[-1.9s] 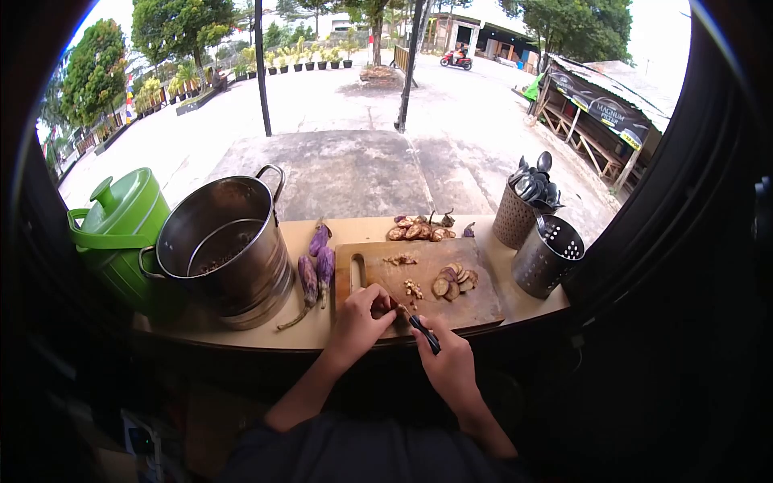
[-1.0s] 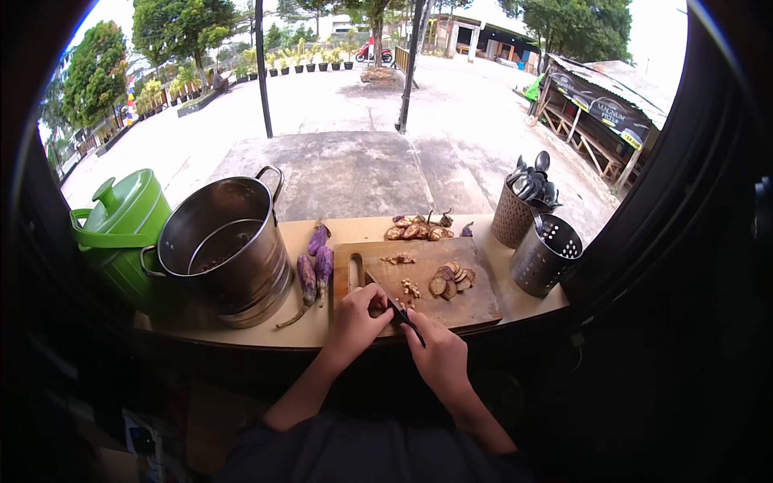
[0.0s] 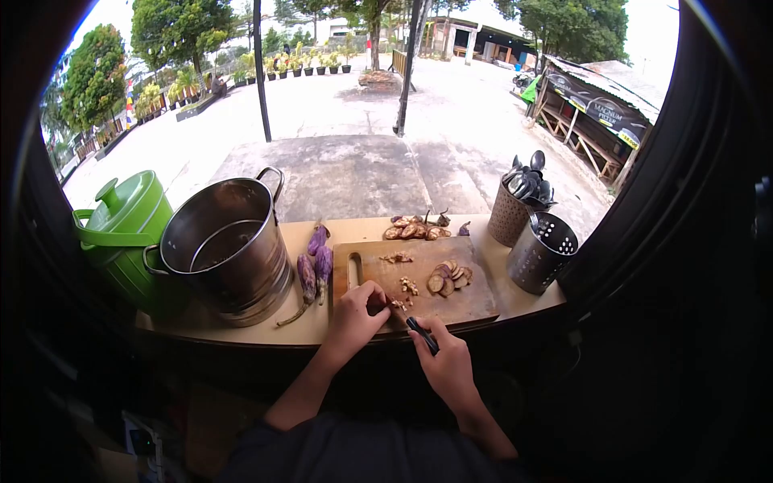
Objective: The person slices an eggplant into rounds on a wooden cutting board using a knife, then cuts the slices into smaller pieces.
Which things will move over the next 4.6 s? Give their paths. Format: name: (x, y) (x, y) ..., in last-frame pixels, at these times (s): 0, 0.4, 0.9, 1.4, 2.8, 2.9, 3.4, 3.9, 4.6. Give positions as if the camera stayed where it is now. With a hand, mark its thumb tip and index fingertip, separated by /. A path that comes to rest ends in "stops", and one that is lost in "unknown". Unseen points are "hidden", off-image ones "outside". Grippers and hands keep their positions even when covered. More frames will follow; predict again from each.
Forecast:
black-handled kitchen knife: (406, 320) (401, 311) (403, 307) (402, 309) (420, 316) (429, 316) (428, 331) (425, 300) (453, 268)
bunch of small eggplant pieces: (390, 304) (390, 304) (393, 305) (396, 305) (399, 304) (404, 305) (404, 305) (400, 298) (416, 291)
left hand: (387, 308)/(379, 299) (387, 307)/(379, 301) (387, 306)/(379, 301) (386, 307)/(378, 301) (391, 309)/(395, 288) (388, 302)/(388, 276) (366, 286)/(368, 270) (374, 290)/(375, 280) (421, 341)/(431, 303)
right hand: (412, 333)/(418, 323) (408, 327)/(415, 318) (410, 321)/(418, 313) (409, 327)/(416, 319) (428, 334)/(435, 316) (439, 330)/(445, 316) (446, 343)/(447, 326) (445, 309)/(447, 294) (466, 289)/(470, 279)

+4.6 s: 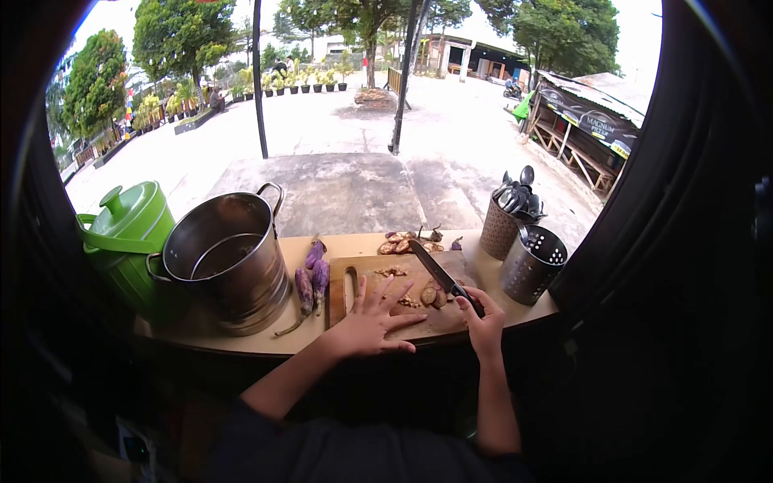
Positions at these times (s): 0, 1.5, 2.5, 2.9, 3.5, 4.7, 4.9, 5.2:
black-handled kitchen knife: (446, 280) (448, 283) (420, 319) (415, 321) (410, 330) (394, 313) (405, 313) (401, 331)
bunch of small eggplant pieces: (409, 302) (400, 287) (397, 281) stops
left hand: (415, 350)/(424, 314) (410, 290)/(409, 282) (389, 319)/(385, 306) (391, 322)/(385, 308) (389, 325)/(384, 313) stops
right hand: (458, 300)/(462, 290) (459, 298)/(463, 291) (430, 337)/(433, 318) (426, 338)/(427, 318) (421, 349)/(422, 335) (403, 330)/(405, 316) (411, 329)/(414, 316) (407, 346)/(410, 331)

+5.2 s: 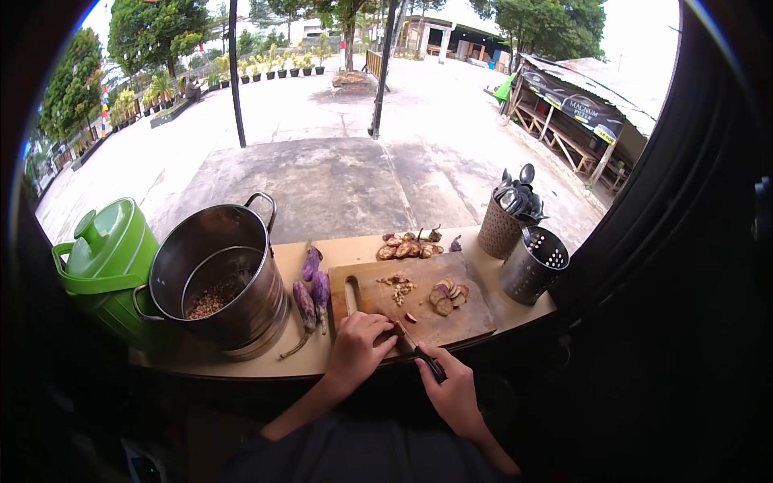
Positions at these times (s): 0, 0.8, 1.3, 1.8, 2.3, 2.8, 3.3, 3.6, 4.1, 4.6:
black-handled kitchen knife: (413, 347) (403, 332) (403, 333) (417, 344) (410, 346) (404, 334) (408, 344) (406, 347) (396, 332) (400, 336)
right hand: (420, 362)/(423, 346) (411, 347)/(413, 333) (412, 356)/(412, 338) (424, 358)/(426, 341) (415, 361)/(417, 344) (411, 350)/(412, 336) (413, 355)/(415, 339) (411, 359)/(413, 342) (405, 349)/(406, 337) (411, 356)/(412, 340)

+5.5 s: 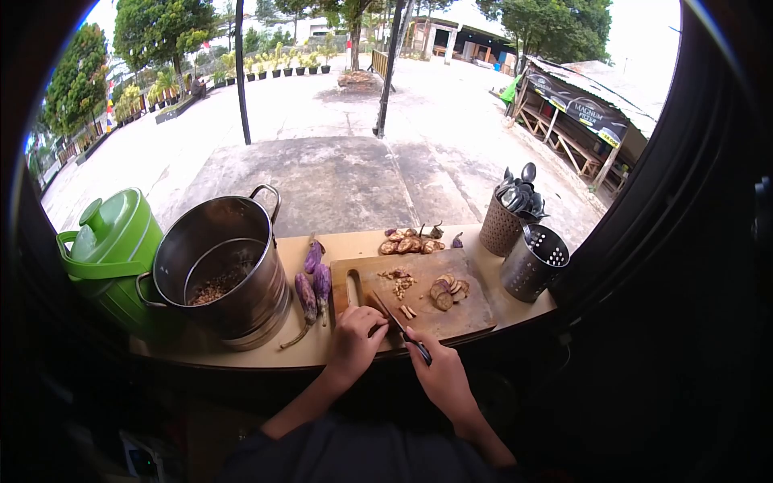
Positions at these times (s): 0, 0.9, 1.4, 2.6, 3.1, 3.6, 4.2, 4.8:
black-handled kitchen knife: (402, 331) (406, 332) (415, 332) (423, 344) (410, 343) (407, 337) (394, 327) (397, 330)
left hand: (386, 327)/(383, 324) (389, 333)/(394, 313) (383, 322)/(383, 299) (386, 332)/(381, 325) stops
right hand: (409, 345)/(412, 331) (410, 347)/(420, 332) (421, 344)/(429, 329) (431, 359)/(432, 341) (415, 355)/(415, 338) (412, 349)/(414, 333) (402, 341)/(404, 328) (406, 348)/(408, 335)

